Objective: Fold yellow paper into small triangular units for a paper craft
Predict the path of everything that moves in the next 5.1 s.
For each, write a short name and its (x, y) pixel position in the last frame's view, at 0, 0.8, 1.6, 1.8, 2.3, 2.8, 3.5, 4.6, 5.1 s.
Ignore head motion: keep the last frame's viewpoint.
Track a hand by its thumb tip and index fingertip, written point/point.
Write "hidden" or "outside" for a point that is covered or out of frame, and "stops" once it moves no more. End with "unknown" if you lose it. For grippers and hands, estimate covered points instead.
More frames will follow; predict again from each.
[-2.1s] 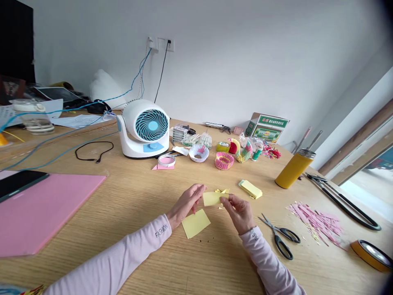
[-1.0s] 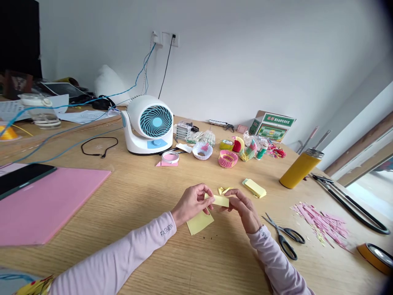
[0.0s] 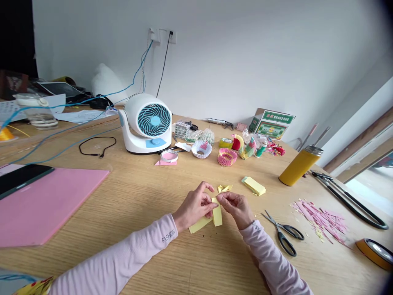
small yellow paper piece: (217, 212) (218, 205) (214, 195) (212, 195) (216, 203) (216, 205) (226, 194) (217, 200) (218, 199)
left hand: (220, 205)/(214, 193) (222, 205)/(216, 208) (218, 195)/(212, 200) (218, 196)/(214, 199) (217, 196)/(213, 200) (217, 200)/(216, 204) (214, 194)/(211, 200) (216, 193)/(216, 199) (219, 203)/(215, 196)
right hand: (219, 197)/(217, 201) (220, 192)/(219, 201) (218, 195)/(218, 201) (216, 198)/(216, 204) (218, 199)/(219, 205) (218, 201)/(219, 205) (235, 187)/(233, 192) (222, 197)/(219, 199) (223, 195)/(218, 197)

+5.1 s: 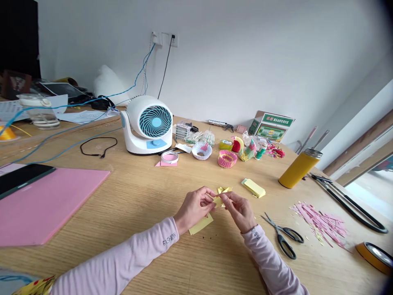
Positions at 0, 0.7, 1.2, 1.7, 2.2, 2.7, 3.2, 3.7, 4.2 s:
small yellow paper piece: (218, 200) (220, 198) (220, 199) (221, 201) (220, 203) (220, 203) (214, 201) (216, 200) (212, 190)
left hand: (219, 204)/(216, 197) (220, 200)/(218, 200) (219, 198)/(218, 198) (220, 199)/(218, 205) (221, 201)/(216, 206) (219, 196)/(220, 202) (216, 198)/(212, 199) (213, 188)/(214, 200) (213, 192)/(213, 196)
right hand: (223, 196)/(218, 198) (226, 194)/(221, 196) (225, 196)/(221, 197) (225, 196)/(221, 200) (225, 198)/(221, 203) (225, 196)/(219, 194) (213, 210)/(217, 193) (224, 205)/(217, 205) (221, 201)/(219, 201)

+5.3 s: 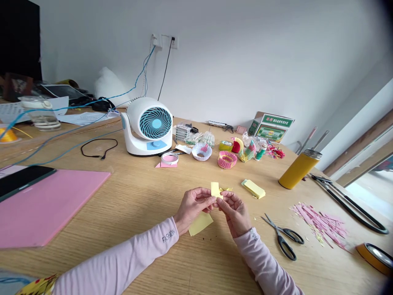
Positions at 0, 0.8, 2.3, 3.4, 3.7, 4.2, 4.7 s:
small yellow paper piece: (216, 190) (215, 189) (216, 209) (223, 209) (222, 208) (218, 197) (220, 194)
left hand: (218, 198)/(215, 197) (215, 196)/(216, 197) (220, 204)/(218, 207) (220, 205)/(220, 202) (219, 203)/(219, 201) (213, 194)/(211, 194) (216, 196)/(215, 196)
right hand: (219, 200)/(222, 195) (218, 200)/(220, 198) (220, 204)/(216, 203) (225, 205)/(224, 203) (225, 204)/(223, 203) (216, 202)/(218, 198) (220, 200)/(221, 196)

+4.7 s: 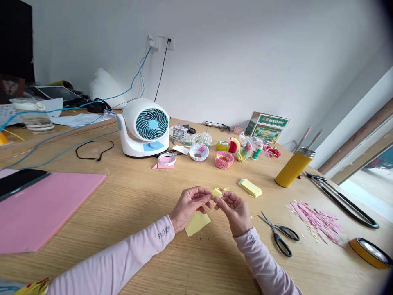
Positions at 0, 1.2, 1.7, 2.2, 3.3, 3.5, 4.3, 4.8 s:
small yellow paper piece: (217, 193) (207, 189) (209, 191) (214, 196) (221, 203) (222, 203) (222, 201) (218, 198)
black-handled scissors: (278, 233) (277, 231) (277, 233) (254, 225) (240, 227) (239, 227) (264, 228) (277, 231)
left hand: (212, 196)/(212, 196) (208, 193)/(209, 195) (208, 192)/(211, 196) (218, 199)/(217, 206) (226, 206)/(224, 213) (227, 206)/(225, 212) (222, 199)/(225, 206) (217, 196)/(223, 200)
right hand: (216, 199)/(217, 196) (277, 230)/(272, 229) (281, 239)/(273, 231) (263, 231)/(247, 217) (234, 231)/(228, 226) (233, 231)/(228, 226) (258, 233)/(264, 229) (279, 233)/(273, 225)

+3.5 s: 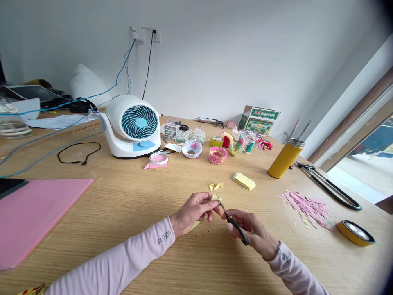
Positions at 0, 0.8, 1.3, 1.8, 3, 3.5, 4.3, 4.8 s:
small yellow paper piece: (215, 199) (215, 197) (211, 195) (208, 192) (212, 194) stops
black-handled scissors: (232, 222) (257, 220) (271, 221) stops
left hand: (220, 202)/(219, 208) (215, 195)/(219, 202) (210, 193)/(216, 196) (207, 190)/(214, 192) (211, 196)/(209, 196) stops
right hand: (227, 226)/(222, 222) (252, 225)/(258, 221) (272, 223)/(266, 216) (208, 195)/(212, 199) (211, 196)/(214, 196) (211, 197)/(213, 194) (213, 196)/(211, 192) (211, 196)/(211, 199)

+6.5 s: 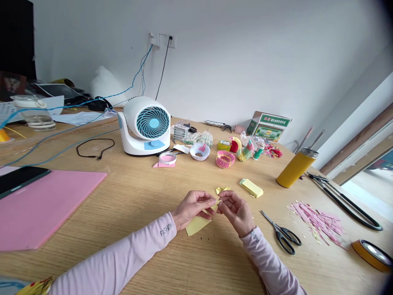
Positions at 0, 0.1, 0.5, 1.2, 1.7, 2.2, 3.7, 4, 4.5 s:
right hand: (219, 204)/(219, 198) (219, 203)/(219, 200) (222, 199)/(218, 202) (219, 201)/(218, 203) (220, 198)/(219, 200) (215, 201)/(216, 198) (213, 201)/(212, 207) (218, 197)/(214, 202) (214, 203)/(213, 204)

